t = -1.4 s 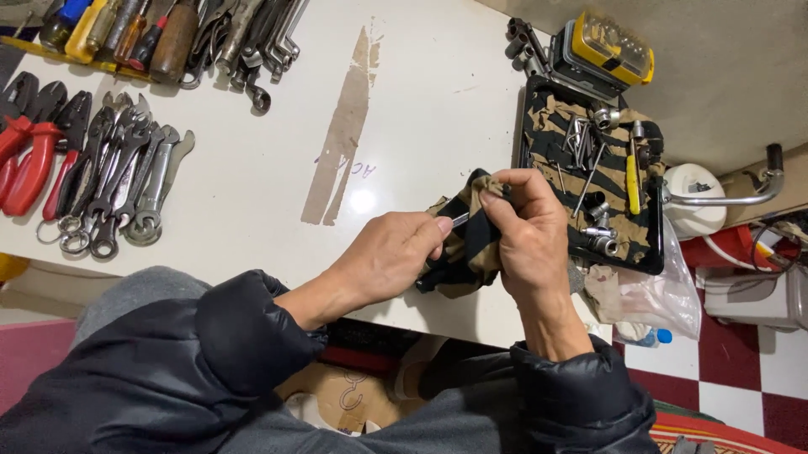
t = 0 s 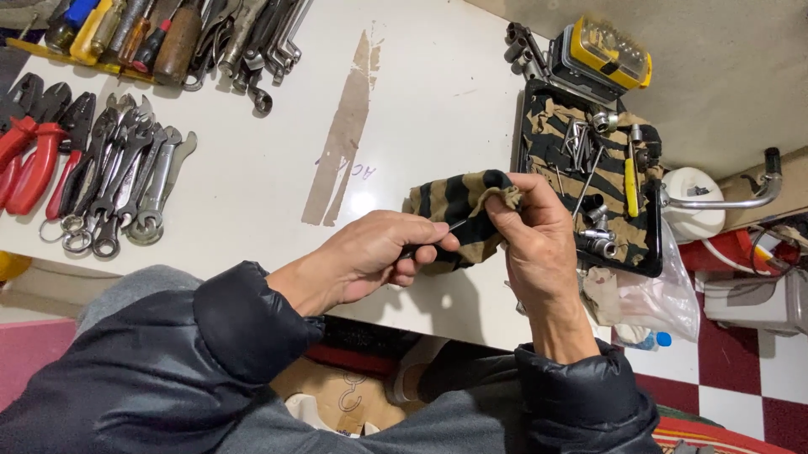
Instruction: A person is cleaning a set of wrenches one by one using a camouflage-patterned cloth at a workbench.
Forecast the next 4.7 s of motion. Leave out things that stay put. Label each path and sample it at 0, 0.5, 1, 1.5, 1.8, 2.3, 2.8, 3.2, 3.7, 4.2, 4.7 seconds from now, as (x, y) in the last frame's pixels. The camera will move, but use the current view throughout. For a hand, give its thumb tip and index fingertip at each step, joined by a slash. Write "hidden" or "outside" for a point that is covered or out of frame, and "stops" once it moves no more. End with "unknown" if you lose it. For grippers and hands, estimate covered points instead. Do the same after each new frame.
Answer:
camouflage cloth: (465, 217) (461, 221) (482, 227) (450, 254) (510, 216) (471, 263) (471, 258) (457, 270) (453, 268) (474, 236) (460, 222)
small open-end wrench: (436, 237) (449, 225) (442, 215) (437, 205) (436, 208) hidden hidden hidden hidden hidden hidden
left hand: (442, 228)/(451, 247) (440, 228)/(449, 234) (423, 223)/(433, 246) (420, 220)/(430, 235) (418, 221)/(429, 234) (425, 246)/(425, 267) (440, 242)/(440, 261) (422, 240)/(415, 264) (429, 195)/(409, 247) (448, 229)/(445, 250) (432, 227)/(436, 235)
right hand: (489, 195)/(495, 181) (495, 201)/(501, 186) (521, 191)/(524, 176) (457, 264)/(459, 240) (527, 214)/(532, 189) (455, 259)/(442, 223) (460, 245)/(460, 225) (447, 259)/(442, 240) (446, 262)/(438, 239) (493, 205)/(493, 216) (462, 211)/(464, 185)

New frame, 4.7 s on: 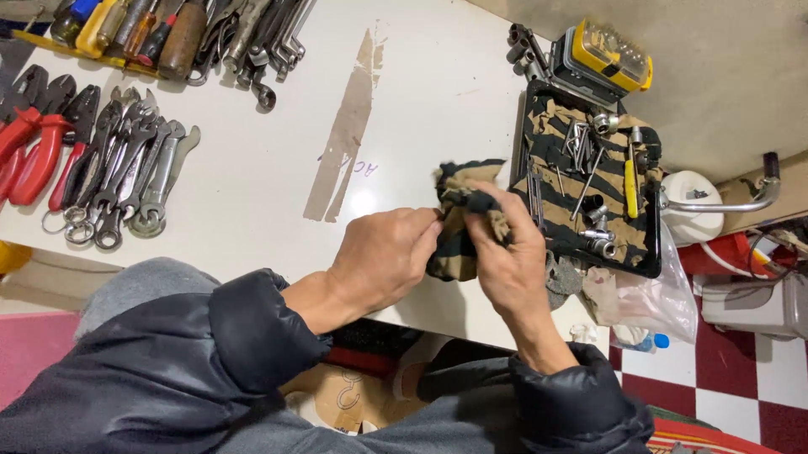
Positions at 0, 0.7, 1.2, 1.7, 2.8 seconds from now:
camouflage cloth: (462, 219) (446, 216) (490, 209) (468, 223) (502, 218)
small open-end wrench: hidden hidden (441, 207) (448, 224) (456, 224)
left hand: (433, 225)/(437, 233) (428, 234)/(423, 243) (429, 211)/(432, 226) (440, 214)/(445, 235) (445, 230)/(445, 248)
right hand: (464, 208)/(466, 183) (443, 225)/(444, 205) (519, 182)/(507, 181) (476, 205)/(480, 172) (515, 190)/(528, 173)

